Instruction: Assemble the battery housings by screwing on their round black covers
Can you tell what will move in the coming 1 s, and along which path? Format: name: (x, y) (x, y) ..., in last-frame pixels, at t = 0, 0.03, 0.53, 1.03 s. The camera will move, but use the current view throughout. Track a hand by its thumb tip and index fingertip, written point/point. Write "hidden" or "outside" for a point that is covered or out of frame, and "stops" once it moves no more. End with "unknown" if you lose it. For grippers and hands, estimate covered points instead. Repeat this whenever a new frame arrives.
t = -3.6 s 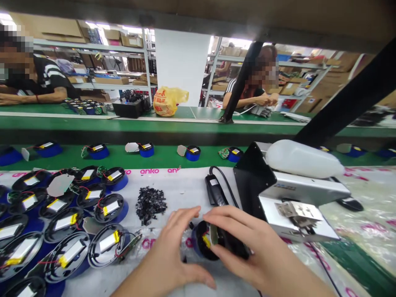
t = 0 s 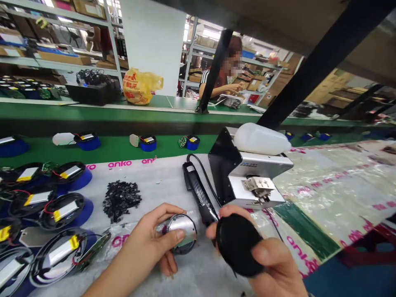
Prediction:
round black cover: (239, 244) (234, 241) (205, 238) (184, 235)
left hand: (191, 228)/(184, 218) (191, 228)/(184, 218) (189, 229)/(185, 219) (183, 227)/(186, 219)
right hand: (238, 267)/(233, 238) (232, 264)/(231, 234) (203, 251)/(201, 224) (190, 250)/(178, 215)

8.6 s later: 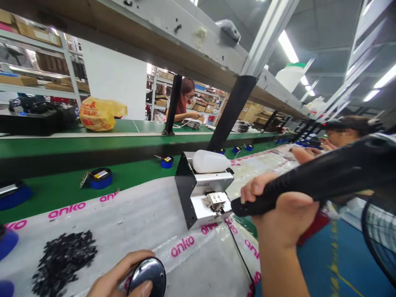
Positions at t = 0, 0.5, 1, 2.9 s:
round blue battery housing with wired circuit board: hidden (144, 287) (142, 288) (150, 296)
round black cover: hidden (148, 286) (147, 285) (161, 290)
black electric screwdriver: (316, 180) (255, 209) (174, 248) (254, 238)

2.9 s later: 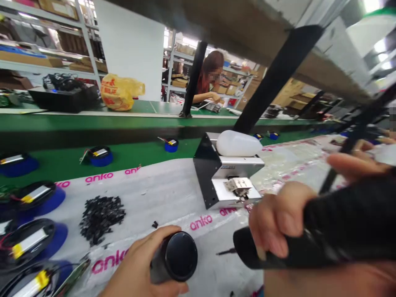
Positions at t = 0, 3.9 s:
black electric screwdriver: (325, 227) (286, 216)
left hand: (176, 286)/(181, 236) (185, 288)/(188, 236)

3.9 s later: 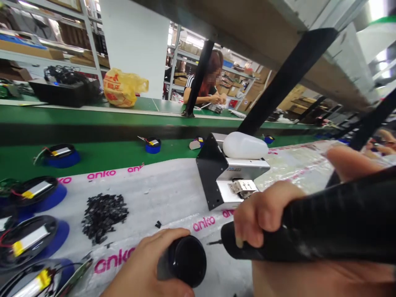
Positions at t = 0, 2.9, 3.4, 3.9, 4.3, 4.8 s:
black electric screwdriver: (316, 224) (166, 184) (182, 185) stops
round blue battery housing with wired circuit board: hidden hidden (162, 258) (171, 236) (171, 244) (170, 240)

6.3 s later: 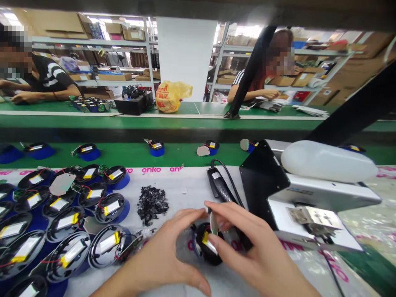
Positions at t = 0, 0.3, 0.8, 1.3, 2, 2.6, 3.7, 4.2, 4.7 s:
round blue battery housing with wired circuit board: (209, 243) (196, 231) (195, 230) (194, 231) (191, 231) (195, 231) hidden hidden (194, 231)
round black cover: hidden hidden hidden hidden hidden hidden hidden outside (327, 256)
left hand: (213, 284)/(211, 212) (199, 256)/(203, 211) (192, 221)/(198, 210) (203, 218)/(198, 215) (195, 225)/(199, 211) (191, 212)/(198, 213) unknown
right hand: (215, 232)/(203, 206) (217, 238)/(205, 215) (214, 250)/(201, 221) (212, 249)/(200, 226) (201, 238)/(187, 222) (202, 235)/(187, 224) outside outside (300, 264)/(323, 224)

